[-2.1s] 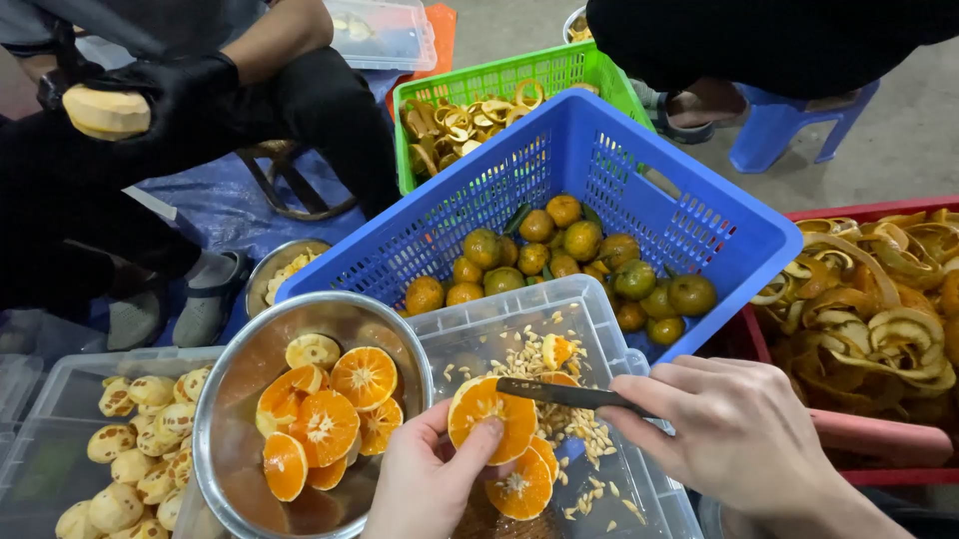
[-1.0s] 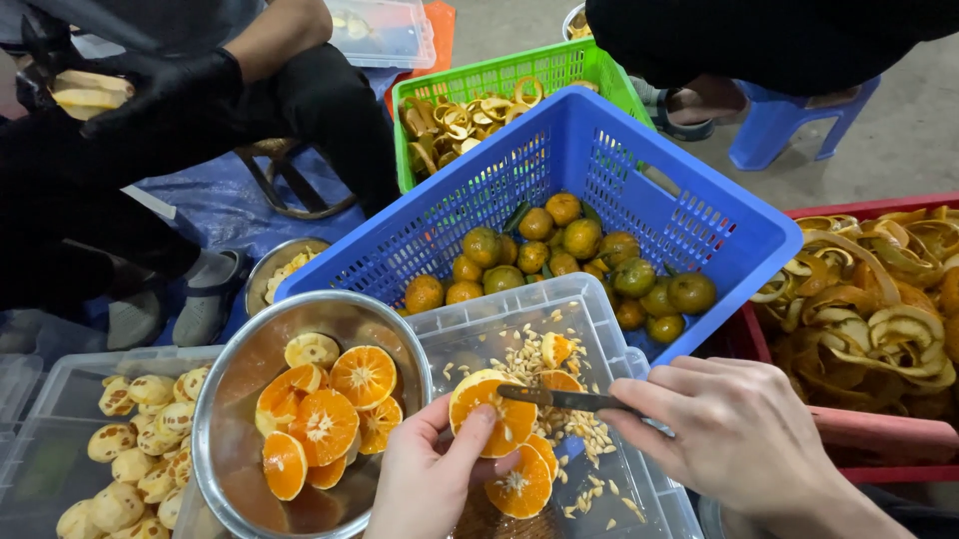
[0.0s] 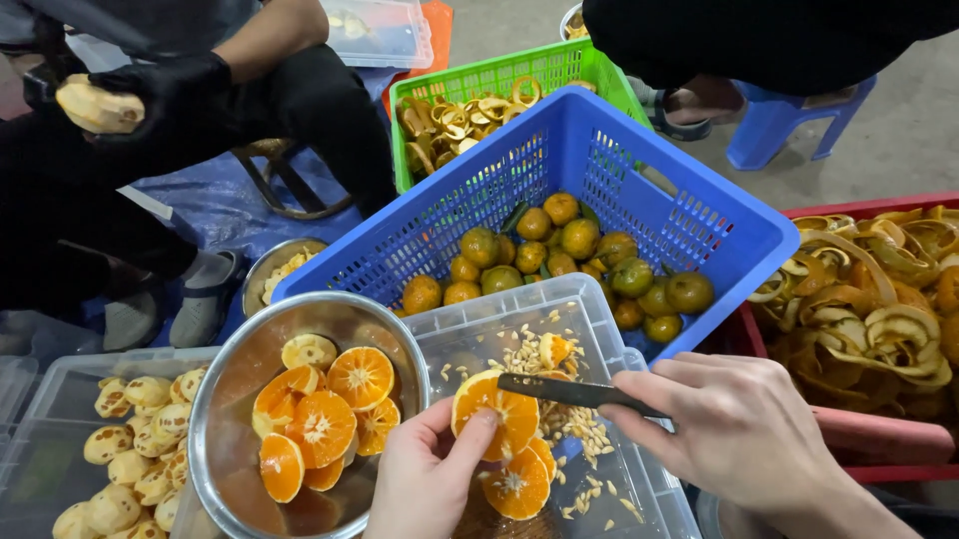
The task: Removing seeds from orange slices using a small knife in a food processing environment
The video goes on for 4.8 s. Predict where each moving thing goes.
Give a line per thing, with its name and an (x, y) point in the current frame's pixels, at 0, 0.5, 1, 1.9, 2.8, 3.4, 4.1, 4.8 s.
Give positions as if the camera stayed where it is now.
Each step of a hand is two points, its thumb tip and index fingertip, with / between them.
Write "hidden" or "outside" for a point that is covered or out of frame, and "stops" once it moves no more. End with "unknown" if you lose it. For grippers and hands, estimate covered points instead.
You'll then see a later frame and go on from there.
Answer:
peeled orange slice: (496, 413) (497, 414) (496, 409) (469, 387) (485, 405) (490, 406) stops
left hand: (492, 414)/(507, 416) (491, 414)/(510, 417) (476, 401)/(506, 411) (471, 395)/(472, 381) (485, 408)/(498, 402) (487, 409)/(502, 402) stops
right hand: (611, 407)/(623, 391) (616, 405)/(625, 384) (610, 413)/(619, 391) (620, 424)/(634, 418) (596, 416)/(608, 403) (605, 414)/(618, 402) (607, 402)/(622, 395) (620, 404)/(628, 393)

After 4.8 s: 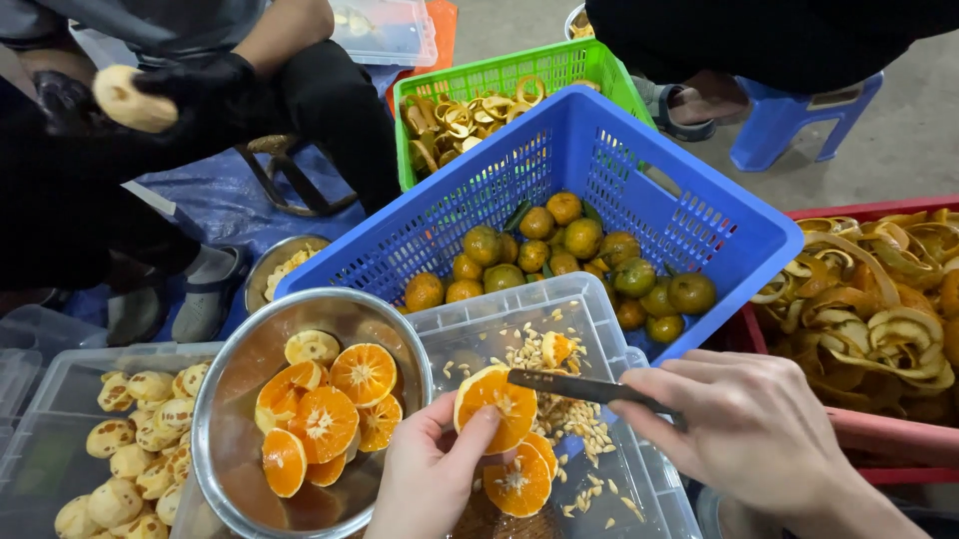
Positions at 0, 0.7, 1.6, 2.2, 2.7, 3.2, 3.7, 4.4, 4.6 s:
knife with dark blade and pink handle: (613, 394) (604, 404) (601, 413) (609, 405) (612, 408) (606, 444) (623, 397) (613, 395) (610, 396)
peeled orange slice: (496, 407) (501, 419) (493, 404) (487, 395) (489, 397) (490, 398) (478, 387) (493, 412) (506, 420)
left hand: (493, 409)/(509, 405) (494, 415)/(520, 407) (476, 400)/(502, 398) (470, 393)/(497, 380) (473, 393)/(501, 387) (476, 393)/(504, 390) (480, 399)/(477, 379) (485, 400)/(499, 397) (482, 397)/(514, 410)
right hand: (623, 403)/(630, 392) (607, 414)/(619, 398) (599, 424)/(608, 403) (615, 414)/(626, 408) (620, 420)/(624, 401) (607, 453)/(628, 444) (629, 413)/(635, 400) (617, 407)/(618, 391) (611, 408)/(624, 396)

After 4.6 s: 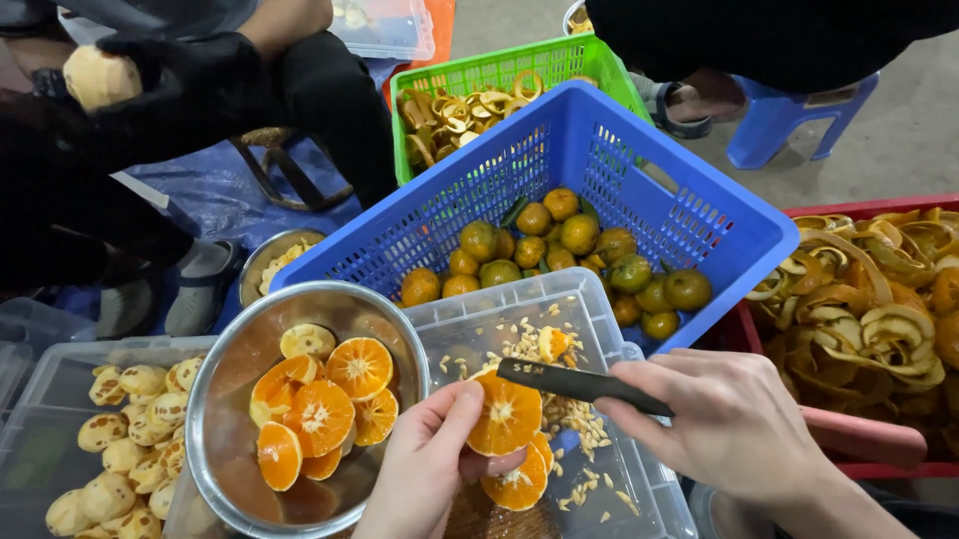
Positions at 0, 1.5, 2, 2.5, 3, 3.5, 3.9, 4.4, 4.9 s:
knife with dark blade and pink handle: (605, 388) (623, 378) (600, 411) (599, 409) (589, 425) (617, 357) (589, 400) (580, 436) (607, 417)
peeled orange slice: (502, 412) (495, 389) (497, 383) (496, 379) (504, 380) (507, 385) (506, 384) (500, 378) (493, 383)
left hand: (478, 389)/(510, 402) (488, 433)/(500, 378) (478, 391)/(502, 377) (469, 383)/(499, 387) (470, 382)/(492, 400) (473, 383)/(508, 385) (471, 382)/(510, 384) (466, 380)/(502, 378) (481, 401)/(490, 372)
right hand: (606, 400)/(619, 388) (624, 399)/(626, 382) (604, 423)/(620, 411) (603, 419)/(612, 411) (590, 435)/(606, 426) (621, 376)/(640, 375) (590, 408)/(604, 398) (580, 440)/(598, 435) (601, 441)/(616, 434)

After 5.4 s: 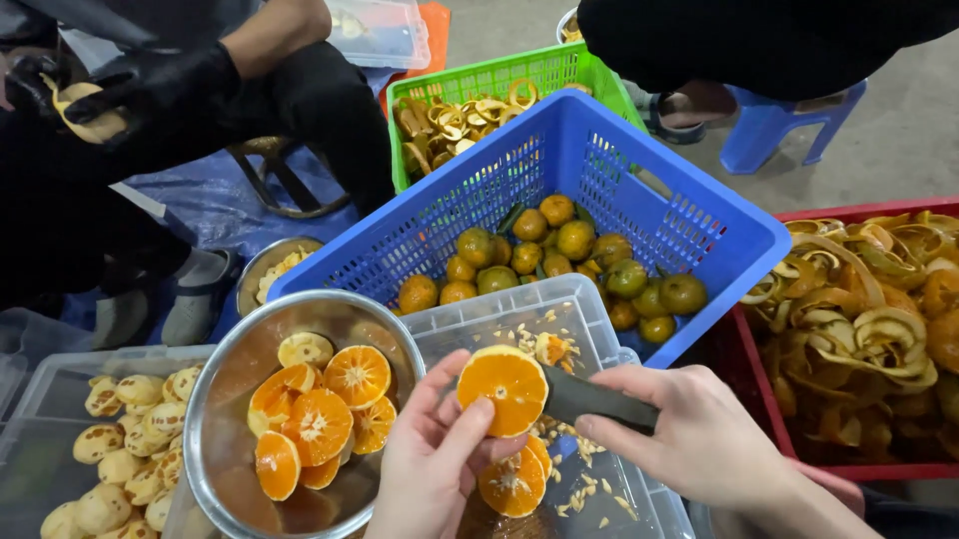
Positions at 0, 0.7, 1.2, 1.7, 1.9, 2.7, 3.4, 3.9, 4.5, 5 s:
knife with dark blade and pink handle: (602, 403) (592, 393) (586, 399) (596, 392) (589, 399) (605, 390) (584, 400) (592, 413) (590, 415) (577, 392)
peeled orange slice: (502, 391) (474, 390) (476, 394) (482, 391) (483, 392) (471, 388) (476, 395) (474, 393) (477, 392) (503, 382)
left hand: (484, 404)/(470, 359) (485, 401)/(470, 372) (483, 400)/(468, 372) (486, 401)/(476, 374) (487, 401)/(473, 373) (482, 407)/(454, 370) (491, 406)/(465, 377) (485, 404)/(460, 373) (486, 404)/(461, 376) (505, 390)/(484, 372)
right hand: (586, 424)/(588, 411) (610, 401)/(590, 376) (598, 406)/(590, 388) (608, 399)/(602, 379) (600, 402)/(594, 387) (616, 405)/(601, 376) (598, 403)/(601, 395) (604, 421)/(594, 398) (599, 417)/(596, 402) (585, 414)/(567, 409)

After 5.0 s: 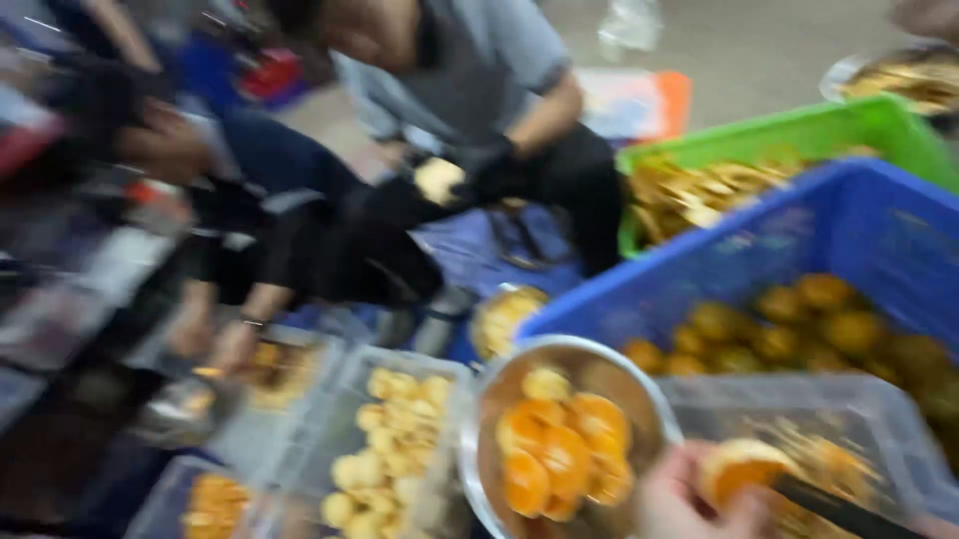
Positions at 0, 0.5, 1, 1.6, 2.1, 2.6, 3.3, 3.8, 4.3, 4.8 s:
knife with dark blade and pink handle: (854, 517) (869, 530) outside (896, 532) outside outside outside outside (941, 518) (916, 518)
peeled orange slice: (745, 473) (731, 459) (725, 473) (721, 480) (724, 481) (719, 464) (699, 467) (711, 478) (538, 437) (533, 452)
left hand: (748, 483)/(721, 456) (726, 463)/(686, 447) (722, 478)/(707, 464) (739, 494)/(705, 453) (721, 486)/(708, 452) (699, 468)/(697, 444) (689, 457)/(692, 448) (669, 447)/(699, 450) (545, 424)/(538, 401) outside/(734, 523)

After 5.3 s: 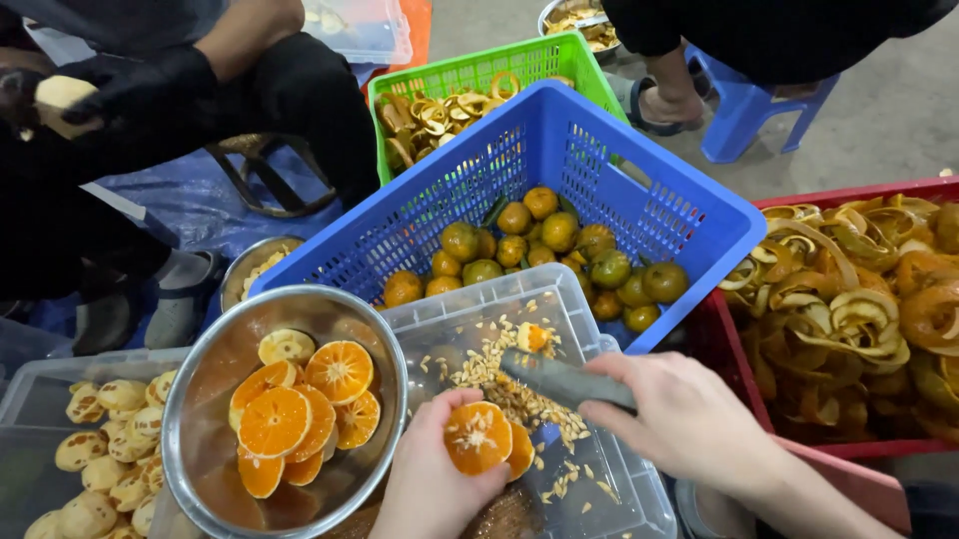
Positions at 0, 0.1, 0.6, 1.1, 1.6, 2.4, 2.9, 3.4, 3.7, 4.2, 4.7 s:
knife with dark blade and pink handle: (592, 389) (584, 393) (552, 410) (548, 382) (546, 384) (538, 397) (530, 415) (531, 418) (533, 416) (535, 399) (577, 384)
peeled orange slice: (478, 437) (477, 424) (488, 412) (486, 413) (491, 415) (491, 426) (496, 430) (497, 432) (503, 438) (500, 438) (494, 435)
left hand: (508, 470)/(482, 398) (519, 454)/(481, 386) (508, 441)/(489, 369) (505, 437)/(496, 393) (512, 443)/(503, 395) (508, 444)/(510, 410) (511, 451)/(521, 416) (513, 457)/(523, 418) (515, 465)/(526, 425) (518, 463)/(526, 424) (503, 458)/(499, 401)
right hand: (584, 408)/(588, 379) (575, 413)/(580, 386) (559, 419)/(538, 384) (572, 394)/(550, 369) (575, 395)/(550, 371) (574, 404)/(546, 385) (571, 414)/(549, 397) (569, 421)/(549, 407) (569, 416)/(551, 400) (572, 407)/(548, 389) (592, 395)/(569, 362)

